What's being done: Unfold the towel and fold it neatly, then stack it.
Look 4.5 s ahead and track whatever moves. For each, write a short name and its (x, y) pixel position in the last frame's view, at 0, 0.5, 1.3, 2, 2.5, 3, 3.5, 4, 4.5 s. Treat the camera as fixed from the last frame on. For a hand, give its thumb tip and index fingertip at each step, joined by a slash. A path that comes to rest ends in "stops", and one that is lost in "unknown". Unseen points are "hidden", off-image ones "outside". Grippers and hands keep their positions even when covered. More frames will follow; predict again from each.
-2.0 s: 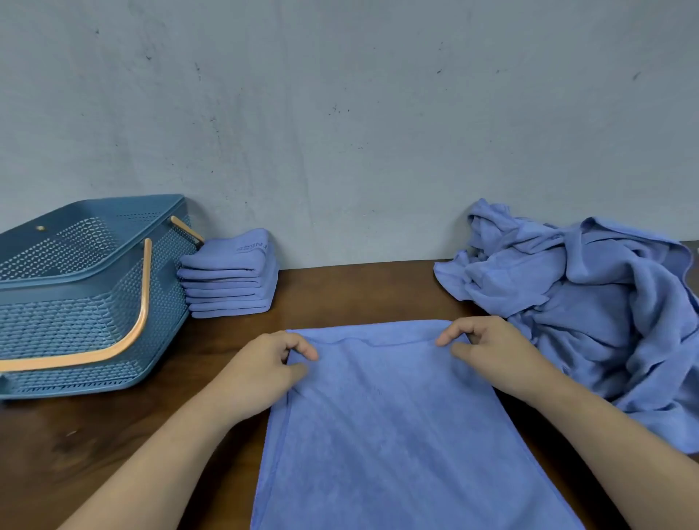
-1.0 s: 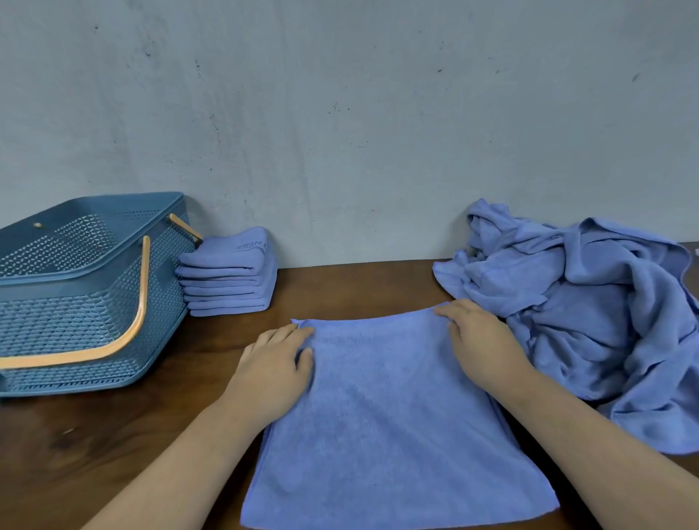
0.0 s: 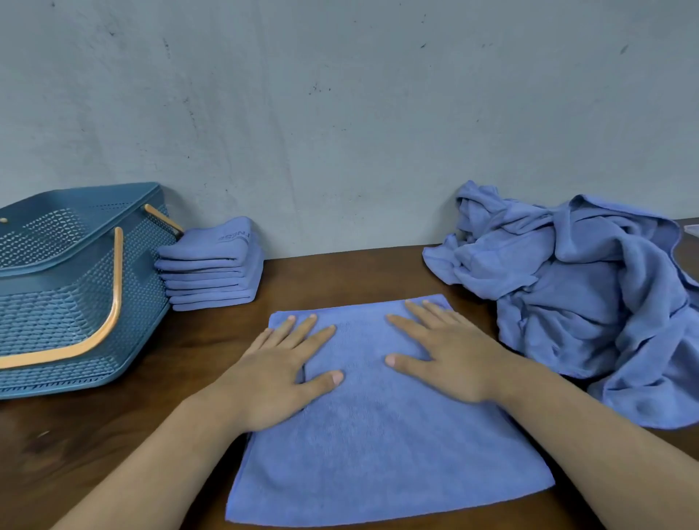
left hand: (340, 373)/(336, 323) (297, 343)/(291, 312) (238, 461)/(217, 498) (324, 416)/(318, 373) (358, 434)/(321, 360) (362, 437)/(320, 360) (356, 405)/(325, 360) (333, 338)/(314, 306) (330, 371)/(324, 336)
right hand: (391, 356)/(387, 311) (416, 332)/(414, 300) (521, 437)/(510, 419) (536, 476)/(467, 424) (360, 402)/(349, 356) (399, 368)/(396, 333) (436, 388)/(435, 342) (393, 343)/(400, 304) (389, 353)/(391, 321)

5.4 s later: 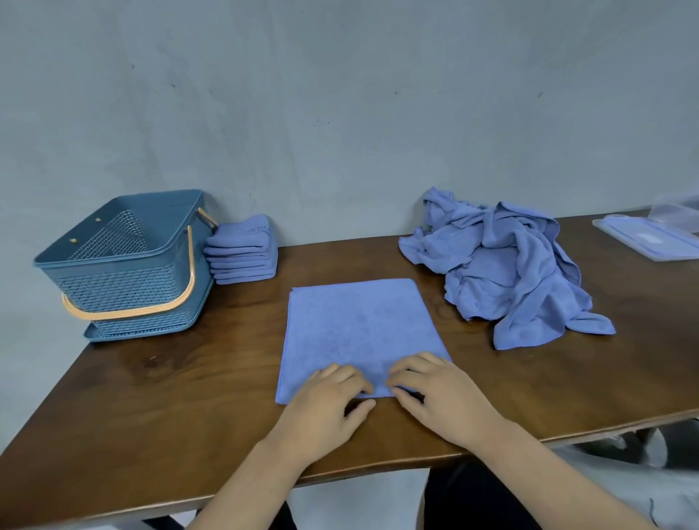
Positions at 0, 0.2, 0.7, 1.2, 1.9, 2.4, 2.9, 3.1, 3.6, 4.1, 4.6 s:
blue towel: (360, 333) (358, 334) (360, 331) (362, 329) (360, 296) (355, 306) (355, 309) (354, 311) (351, 307) (355, 308) (371, 313)
left hand: (373, 399)/(369, 394) (373, 389)/(368, 393) (389, 387)/(386, 376) (291, 389)/(301, 378) (299, 272)/(305, 274) (302, 293)/(305, 277) (294, 301)/(298, 276) (292, 318)/(293, 292) (353, 314)/(344, 284) (337, 309)/(324, 279) (362, 313)/(368, 296)
right hand: (392, 387)/(386, 387) (387, 393)/(387, 385) (397, 382)/(393, 378) (445, 366)/(433, 358) (414, 262)/(411, 258) (408, 289)/(400, 275) (412, 293)/(406, 277) (405, 295)/(406, 279) (359, 308)/(360, 281) (382, 294)/(381, 276) (396, 293)/(403, 293)

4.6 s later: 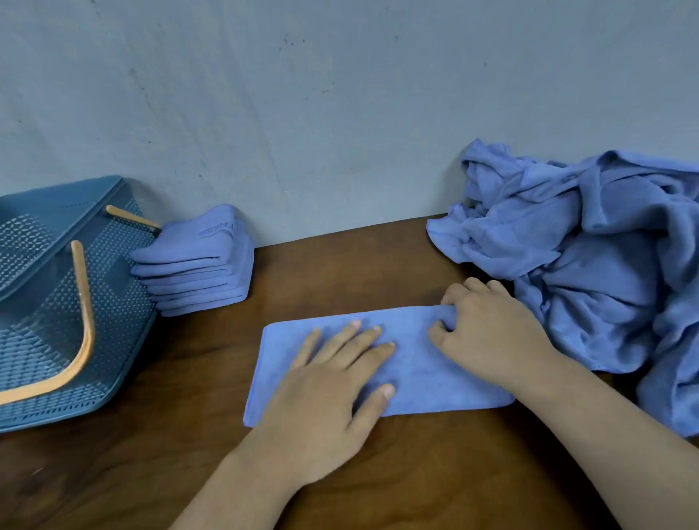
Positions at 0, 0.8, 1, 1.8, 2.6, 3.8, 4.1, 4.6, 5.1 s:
blue towel: (399, 363) (396, 362) (397, 364) (394, 377) (405, 377) (339, 386) (344, 376) (352, 382) (360, 386)
left hand: (386, 379)/(393, 336) (389, 387)/(397, 343) (388, 387)/(393, 338) (382, 387)/(374, 335) (334, 350)/(340, 325) (309, 335)/(310, 313) (297, 332)/(301, 323) (352, 358)/(356, 328) (380, 391)/(352, 319)
right hand: (438, 322)/(448, 318) (444, 312)/(452, 304) (446, 304)/(455, 273) (435, 313)/(428, 291) (484, 331)/(462, 273) (409, 382)/(344, 355) (412, 352)/(379, 324) (393, 342)/(373, 337) (402, 362)/(374, 334)

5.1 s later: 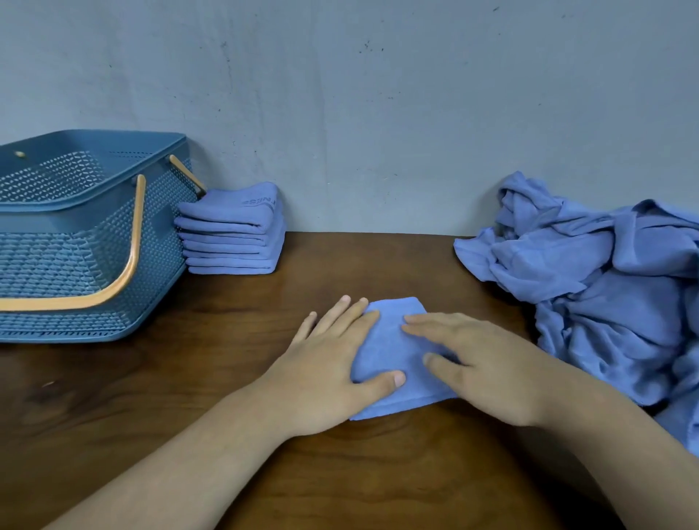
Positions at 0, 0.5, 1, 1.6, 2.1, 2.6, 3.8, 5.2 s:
blue towel: (393, 354) (391, 356) (401, 357) (389, 320) (236, 185) stops
left hand: (401, 372)/(381, 304) (396, 351)/(368, 285) (376, 329)/(338, 284) (335, 302)/(322, 265) (223, 259)/(224, 246) (223, 261)/(220, 249) (304, 292)/(307, 265) (456, 88)/(468, 91)
right hand: (425, 351)/(400, 322) (411, 343)/(409, 301) (418, 321)/(427, 317) (417, 289)/(403, 278) (268, 135)/(241, 115) (245, 194)/(251, 182) (438, 308)/(430, 291) (525, 278)/(500, 264)

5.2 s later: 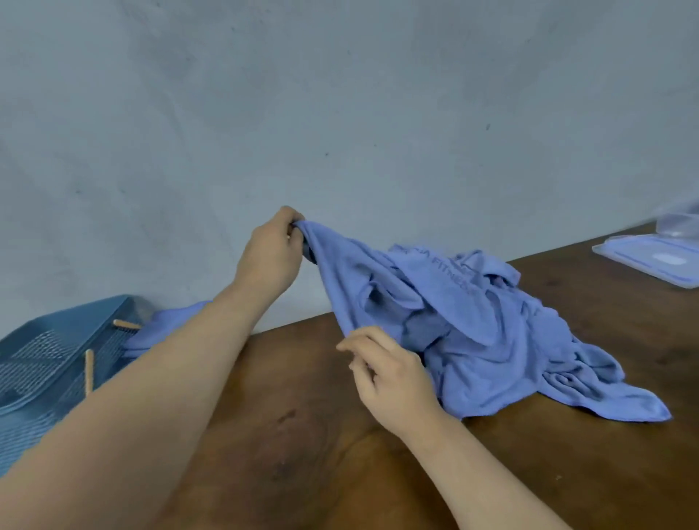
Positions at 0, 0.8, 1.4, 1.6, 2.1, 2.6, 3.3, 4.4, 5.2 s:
blue towel: (366, 284) (307, 420) (323, 493) (324, 495) (312, 477) (316, 473) (313, 474) (321, 446) (304, 456)
left hand: (292, 232)/(302, 229) (291, 401)/(278, 429) (292, 415)/(302, 435) (305, 460)/(306, 422) (236, 382)/(250, 388) (289, 420)/(287, 413) (251, 406)/(246, 388) (269, 374)/(258, 358) (234, 428)/(238, 415)
right hand: (362, 353)/(345, 348) (341, 398)/(341, 359) (347, 371)/(341, 378) (348, 381)/(341, 385) (366, 357)/(370, 344) (348, 399)/(358, 381) (343, 375)/(343, 357) (342, 348)/(349, 328) (357, 395)/(350, 394)

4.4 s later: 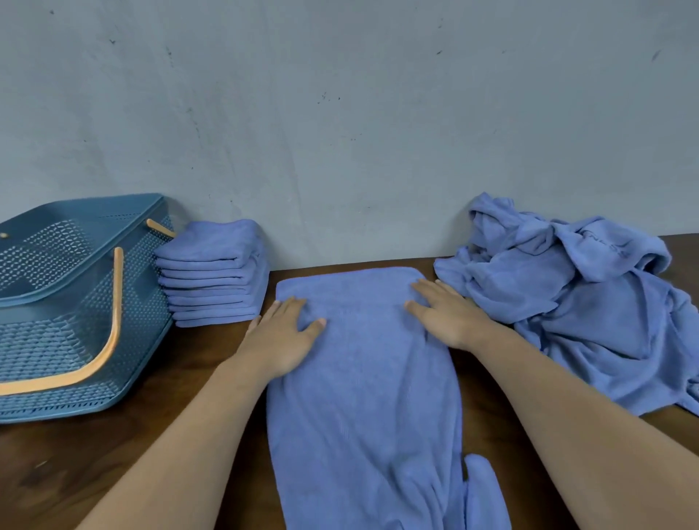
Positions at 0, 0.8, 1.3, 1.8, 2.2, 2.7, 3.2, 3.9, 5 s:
blue towel: (369, 404) (366, 418) (374, 440) (369, 449) (370, 449) (383, 481) (390, 499) (384, 498) outside
left hand: (321, 316)/(305, 296) (285, 370)/(289, 355) outside outside (267, 528)/outside outside outside/(189, 520) outside outside
right hand: (409, 302)/(413, 281) (439, 361)/(428, 358) outside outside (543, 474)/(549, 523) (569, 498)/(544, 520) outside/(587, 485) outside outside

